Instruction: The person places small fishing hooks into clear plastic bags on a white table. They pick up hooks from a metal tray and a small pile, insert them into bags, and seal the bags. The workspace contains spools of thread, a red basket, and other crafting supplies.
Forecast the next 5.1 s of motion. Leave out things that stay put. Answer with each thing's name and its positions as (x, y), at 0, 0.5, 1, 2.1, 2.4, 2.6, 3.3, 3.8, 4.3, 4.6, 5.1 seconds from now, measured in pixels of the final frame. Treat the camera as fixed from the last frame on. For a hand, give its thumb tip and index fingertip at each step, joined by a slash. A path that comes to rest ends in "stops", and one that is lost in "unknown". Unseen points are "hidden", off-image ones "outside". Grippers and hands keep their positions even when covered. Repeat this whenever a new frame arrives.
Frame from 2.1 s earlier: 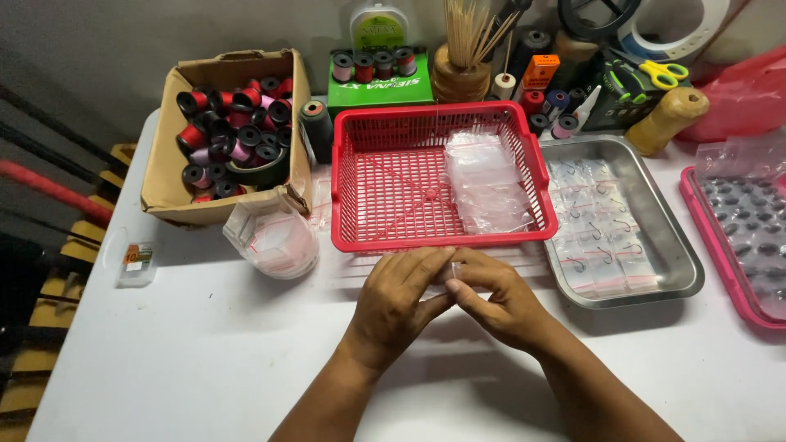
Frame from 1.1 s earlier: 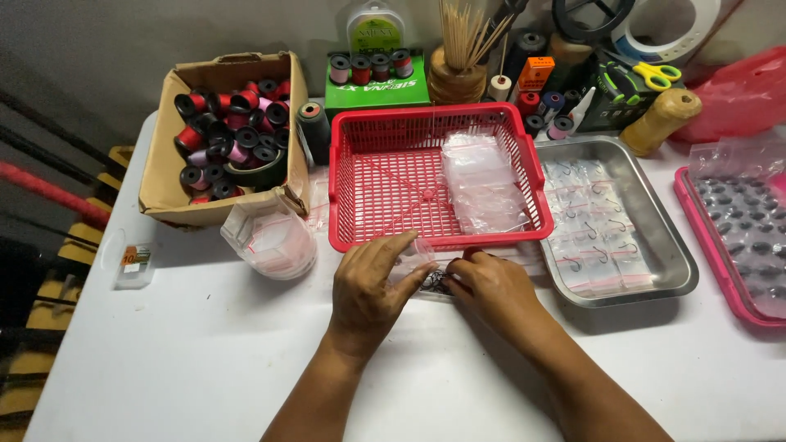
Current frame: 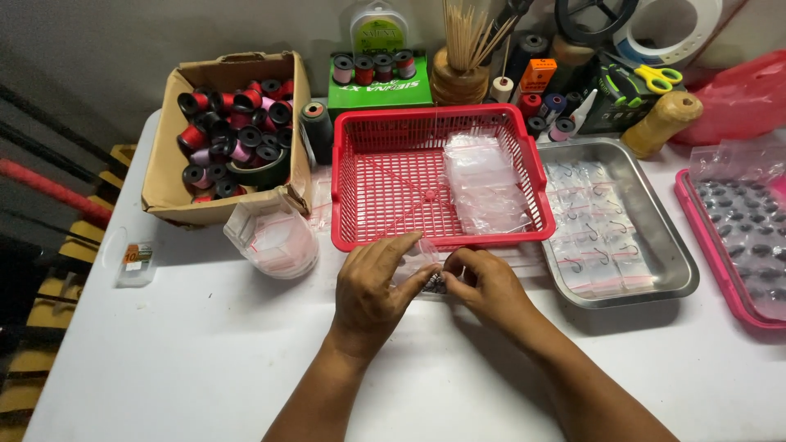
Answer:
black fishing hook: hidden hidden hidden hidden hidden (447, 267) (467, 253) (475, 253) (470, 255) (466, 252) (457, 259)
left hand: (436, 266)/(422, 232) (435, 266)/(422, 233) (435, 266)/(422, 233) (432, 270)/(422, 239) (432, 271)/(423, 235) (434, 272)/(427, 236) (442, 277)/(431, 241) (445, 279)/(436, 241) stops
right hand: (442, 278)/(447, 273) (448, 274)/(442, 271) (445, 274)/(443, 267) (458, 278)/(460, 269) (457, 280)/(457, 271) (455, 280)/(455, 273) (471, 255)/(463, 244) (479, 248)/(473, 236) (475, 250)/(471, 245) (477, 250)/(471, 244) (474, 257)/(471, 258)

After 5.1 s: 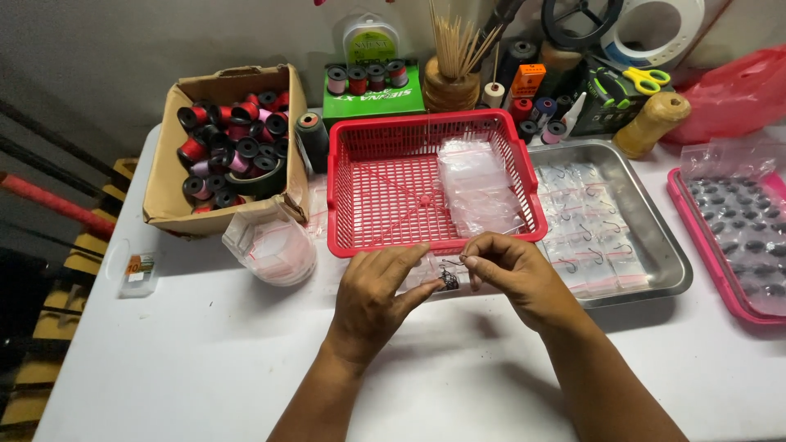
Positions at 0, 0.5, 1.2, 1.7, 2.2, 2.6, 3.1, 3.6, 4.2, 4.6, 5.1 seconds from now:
small clear zip bag: (425, 270) (431, 274) (433, 278) (430, 276) (440, 259) (442, 264) (445, 264) (439, 267) (440, 266) stops
black fishing hook: (451, 262) (450, 272) (442, 277) (435, 280) (447, 264) (448, 265) (450, 266) (446, 269) (445, 268) (442, 264) (441, 262)
left hand: (439, 283)/(430, 246) (447, 288)/(435, 250) (452, 292)/(443, 255) (448, 289)/(436, 251) (440, 278)/(428, 239) (442, 275)/(439, 274) (440, 271)/(441, 270) (438, 273)/(439, 267) (440, 275)/(438, 264) (445, 283)/(439, 269) (434, 272)/(431, 272)
right hand: (467, 260)/(464, 260) (460, 268)/(459, 272) (449, 279)/(450, 282) (441, 280)/(435, 276) (460, 264)/(454, 261) (460, 263)/(454, 263) (463, 263)/(455, 263) (455, 270)/(450, 260) stops

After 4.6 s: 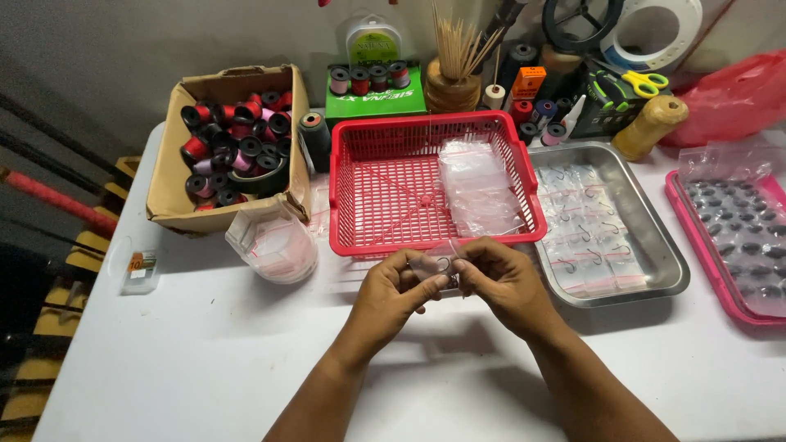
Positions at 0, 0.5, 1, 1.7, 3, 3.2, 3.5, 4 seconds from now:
black fishing hook: (442, 263) (441, 261) (443, 265) (440, 267) (441, 266) (442, 266) (444, 267) (450, 282)
left hand: (445, 281)/(439, 267) (434, 270)/(432, 270) (433, 267)/(430, 266) (431, 262)/(436, 266) (426, 265)/(426, 264) (426, 267)/(424, 262) (430, 267)/(426, 263) (441, 274)/(441, 259)

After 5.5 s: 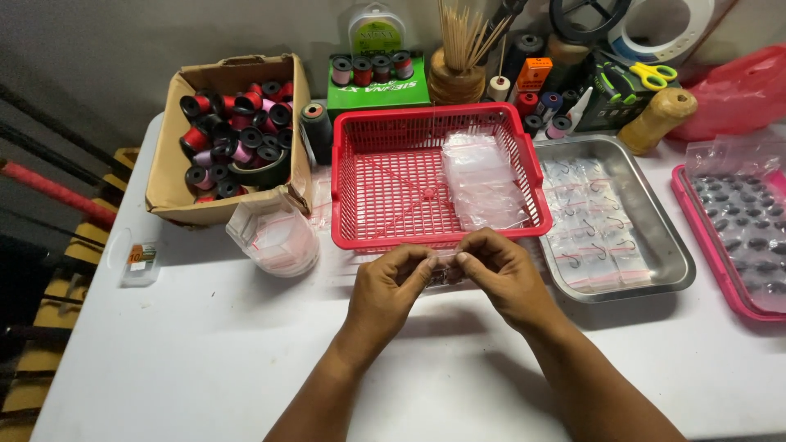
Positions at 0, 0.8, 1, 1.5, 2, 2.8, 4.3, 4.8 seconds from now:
small clear zip bag: (446, 263) (444, 263) (445, 263) (445, 263) (420, 242) (439, 264) (449, 271) (450, 271)
left hand: (434, 260)/(440, 254) (438, 261)/(446, 259) (438, 262)/(446, 259) (438, 263)/(446, 262) (412, 248)/(417, 242) (430, 260)/(434, 256) (441, 261)/(443, 262) (438, 262)/(441, 264)
right hand: (454, 257)/(450, 255) (452, 263)/(450, 260) (449, 266)/(448, 255) (453, 264)/(452, 259) (456, 259)/(453, 246) (447, 259)/(440, 257) (455, 263)/(461, 259) (462, 262)/(465, 261)

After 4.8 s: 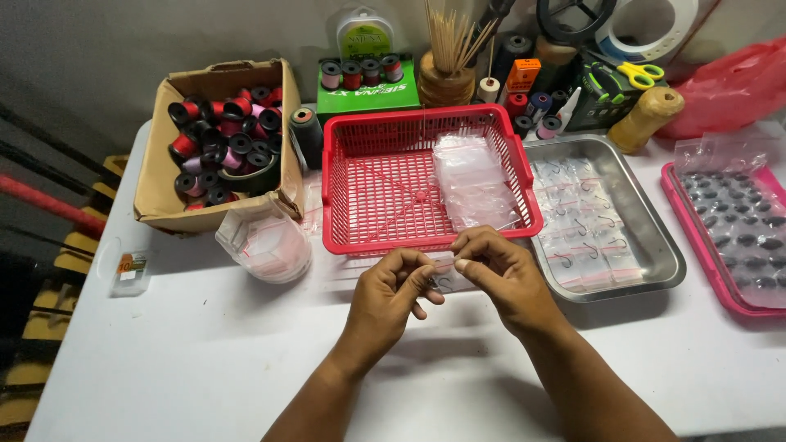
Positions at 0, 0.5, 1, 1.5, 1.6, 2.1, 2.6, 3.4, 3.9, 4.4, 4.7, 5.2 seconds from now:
small clear zip bag: (443, 274) (446, 274) (458, 284) (531, 328) (561, 334) (659, 266) (607, 200) (542, 211) (541, 216) (551, 224) stops
black fishing hook: (440, 281) (445, 280) (484, 305) (524, 331) (555, 336) (651, 268) hidden hidden hidden hidden (552, 225) (552, 225)
left hand: (431, 266)/(434, 267) (456, 292)/(451, 273) (462, 304)/(459, 303) (482, 339)/(475, 332) (482, 337)/(474, 332) (479, 328)/(473, 325) stops
right hand: (455, 265)/(458, 264) (459, 260)/(458, 259) (457, 283)/(458, 280) (555, 327)/(549, 324) (586, 328)/(575, 325) (683, 265)/(676, 253) (618, 197)/(626, 198) (559, 200)/(559, 212) (557, 206)/(556, 217) (562, 202)/(568, 206) (626, 164)/(616, 147) (594, 177)/(579, 167)

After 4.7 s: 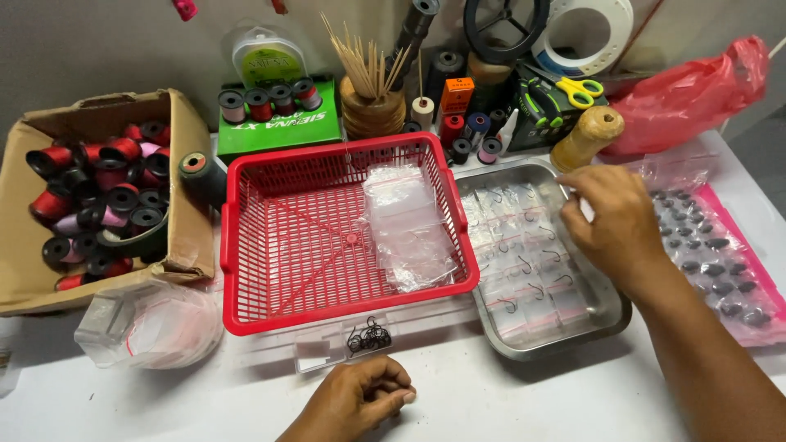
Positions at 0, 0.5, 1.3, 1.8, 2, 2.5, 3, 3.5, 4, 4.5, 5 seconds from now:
small clear zip bag: hidden hidden hidden hidden hidden hidden hidden hidden hidden (142, 306) (81, 294)
left hand: (413, 398)/(409, 392) (412, 398)/(408, 393) (411, 399)/(405, 393) (417, 404)/(410, 399) (417, 412)/(412, 408) (402, 439)/outside (138, 334)/(147, 322) (169, 314)/(158, 297) (161, 320)/(163, 297) (139, 312)/(131, 317) (89, 305)/(84, 299)
right hand: (563, 202)/(553, 183) (537, 207)/(521, 196) (546, 204)/(525, 182) (553, 222)/(542, 205) (532, 253)/(523, 248) (408, 334)/(417, 334) (391, 338)/(402, 340) (395, 335)/(405, 339) (396, 334)/(408, 340) stops

